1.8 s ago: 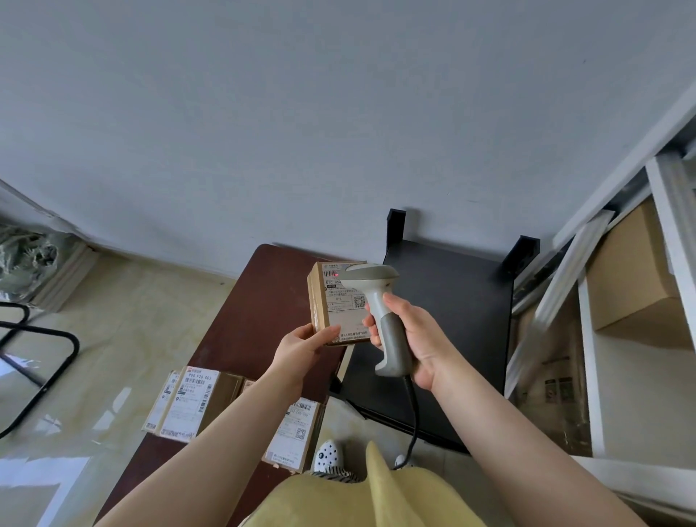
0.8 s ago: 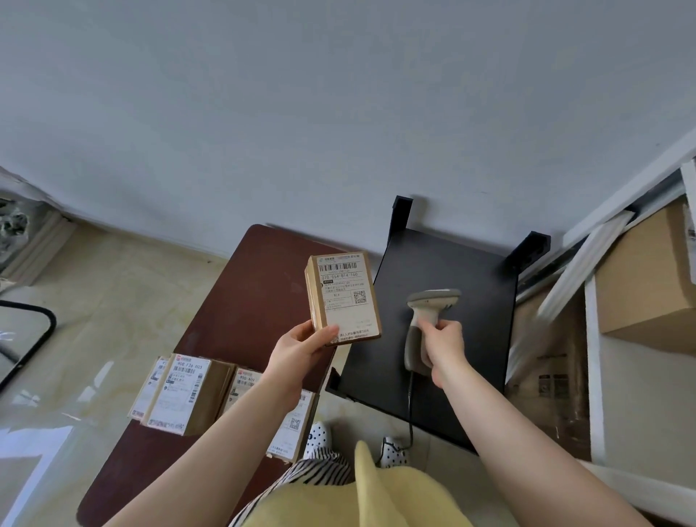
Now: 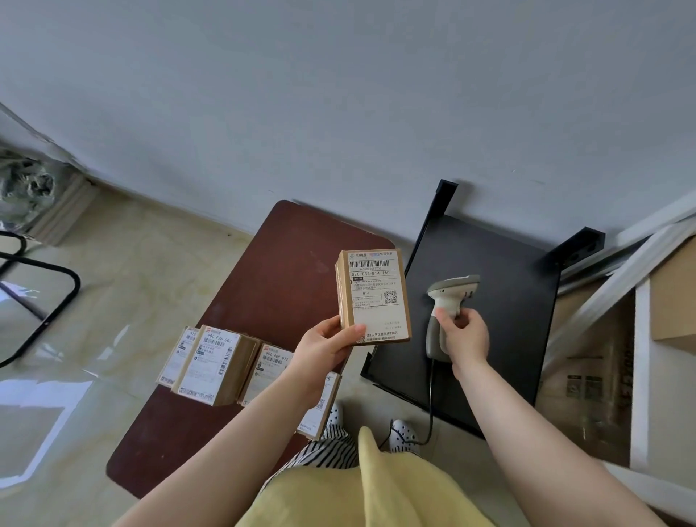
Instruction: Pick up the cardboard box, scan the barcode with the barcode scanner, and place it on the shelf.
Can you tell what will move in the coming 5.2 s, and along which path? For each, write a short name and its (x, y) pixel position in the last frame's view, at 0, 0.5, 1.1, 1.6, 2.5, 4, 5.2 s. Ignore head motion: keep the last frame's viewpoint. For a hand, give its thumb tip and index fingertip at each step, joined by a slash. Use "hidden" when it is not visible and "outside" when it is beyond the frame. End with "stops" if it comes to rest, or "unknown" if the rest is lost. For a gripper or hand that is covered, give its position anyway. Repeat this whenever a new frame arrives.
grey handheld barcode scanner: (445, 311) (444, 310) (441, 293) stops
small cardboard box with QR label: (373, 296) (373, 285) (462, 395) outside outside outside outside
left hand: (362, 329)/(362, 318) (359, 318)/(363, 311) (445, 418)/(439, 389) outside outside outside outside
right hand: (438, 308)/(450, 311) (445, 300)/(452, 308) (469, 423)/(463, 404) outside outside outside outside

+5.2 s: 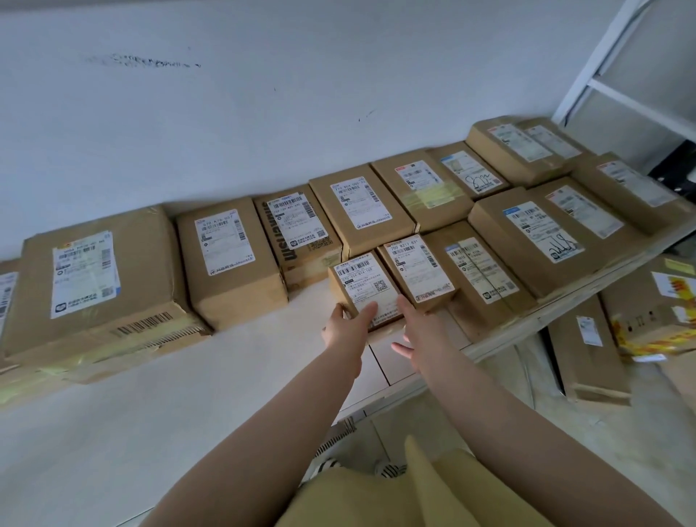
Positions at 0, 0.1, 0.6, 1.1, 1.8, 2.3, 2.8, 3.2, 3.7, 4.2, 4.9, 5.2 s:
left hand: (374, 303)/(356, 303) (374, 303)/(353, 302) (374, 301)/(343, 305) (375, 299)/(342, 305) (334, 339)/(332, 347) outside outside outside outside outside outside outside
right hand: (400, 300)/(405, 309) (399, 300)/(404, 307) (398, 298)/(402, 308) (397, 297)/(401, 307) (380, 342)/(379, 358) (218, 490)/(221, 497) outside outside outside outside outside outside

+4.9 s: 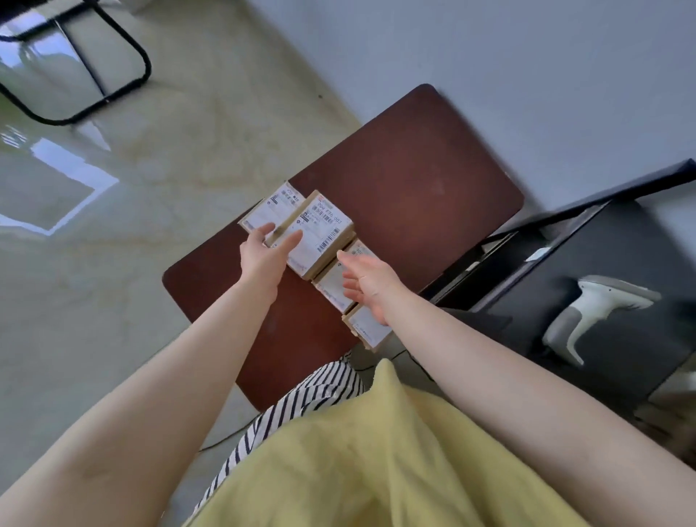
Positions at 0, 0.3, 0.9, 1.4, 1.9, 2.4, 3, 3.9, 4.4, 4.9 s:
grey handheld barcode scanner: (590, 311) (590, 311) (590, 311) (590, 311) (590, 311) (594, 306) (657, 290) (695, 352) (678, 345) (632, 324)
small cardboard box with red-logo label: (314, 234) (318, 236) (370, 207) (589, 211) (586, 224) (524, 211) (552, 229) (542, 231) (540, 231) (531, 222)
left hand: (300, 229)/(275, 223) (312, 241)/(288, 229) (366, 221)/(339, 214) (611, 244)/(574, 248) (607, 253)/(563, 242) (535, 244)/(513, 235) (567, 267)/(541, 250) (551, 242)/(527, 213) (547, 242)/(526, 211) (541, 239)/(511, 210)
right hand: (336, 252)/(342, 261) (317, 251)/(320, 257) (380, 232)/(398, 227) (636, 250)/(603, 241) (655, 291)/(637, 287) (586, 301)/(605, 321) (694, 293)/(635, 281) outside/(674, 350) outside/(653, 347) (635, 314)/(626, 321)

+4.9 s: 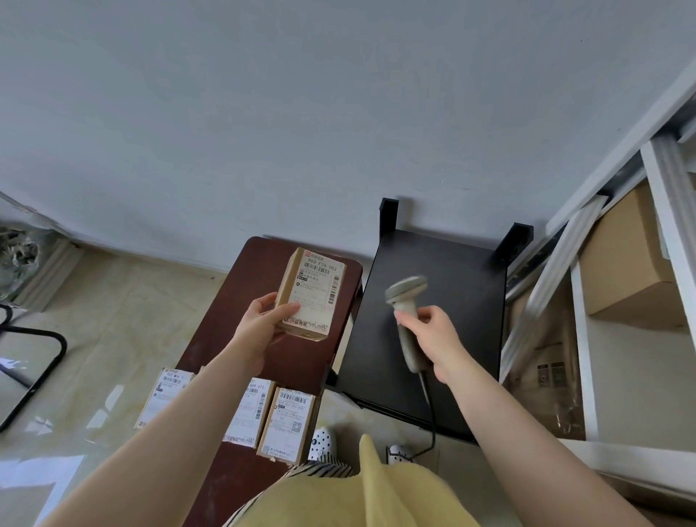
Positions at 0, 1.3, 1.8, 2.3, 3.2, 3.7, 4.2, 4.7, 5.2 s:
small cardboard box with red-logo label: (311, 293) (347, 292) (429, 391) outside outside outside outside outside outside
left hand: (299, 306)/(285, 297) (343, 314)/(328, 307) (415, 412)/(407, 387) outside/(461, 518) outside outside outside outside outside
right hand: (395, 310)/(406, 315) (393, 295)/(396, 300) (426, 416)/(424, 409) outside outside outside outside outside outside

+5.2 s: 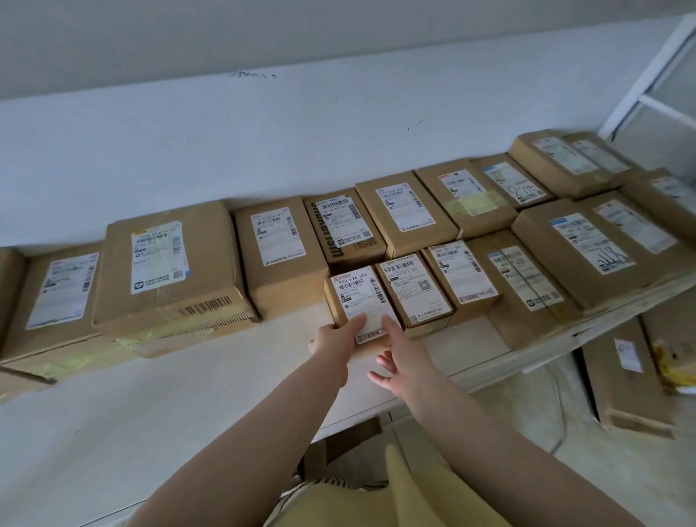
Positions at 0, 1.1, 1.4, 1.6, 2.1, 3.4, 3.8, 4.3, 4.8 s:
left hand: (367, 313)/(357, 327) (347, 319)/(325, 332) (283, 396)/(286, 399) (209, 487)/(213, 482) outside outside outside outside outside
right hand: (379, 322)/(383, 335) (384, 323)/(374, 353) (315, 377)/(311, 394) (263, 428)/(264, 439) outside outside outside outside outside

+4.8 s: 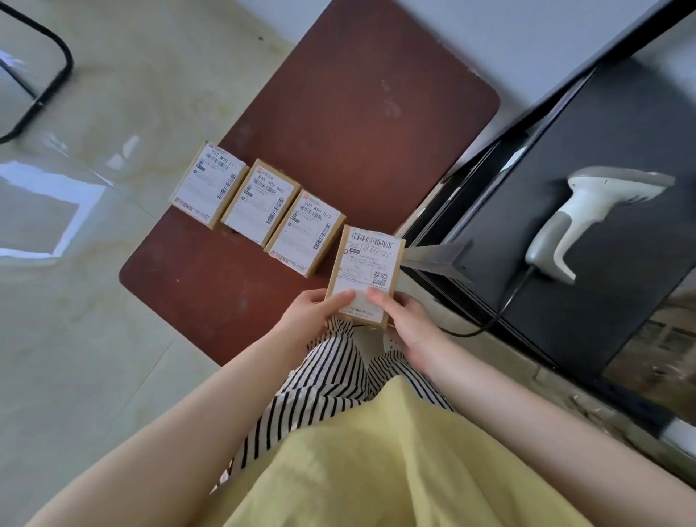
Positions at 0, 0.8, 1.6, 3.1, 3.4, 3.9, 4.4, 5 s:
grey handheld barcode scanner: (585, 212) (585, 212) (585, 212) outside outside (683, 218) (605, 209) (607, 213)
small cardboard box with QR label: (365, 275) (544, 96) outside (556, 140) (559, 153) (540, 142) (502, 135) (588, 145)
left hand: (358, 290)/(346, 299) (571, 152)/(487, 165) outside (565, 178)/(540, 162) (571, 195)/(540, 171) (547, 178)/(509, 161) (495, 173)/(481, 161) (584, 206)/(570, 186)
right hand: (360, 290)/(365, 293) (583, 150)/(542, 146) outside outside outside outside/(684, 216) (600, 201)/(618, 224) (627, 205)/(635, 228)

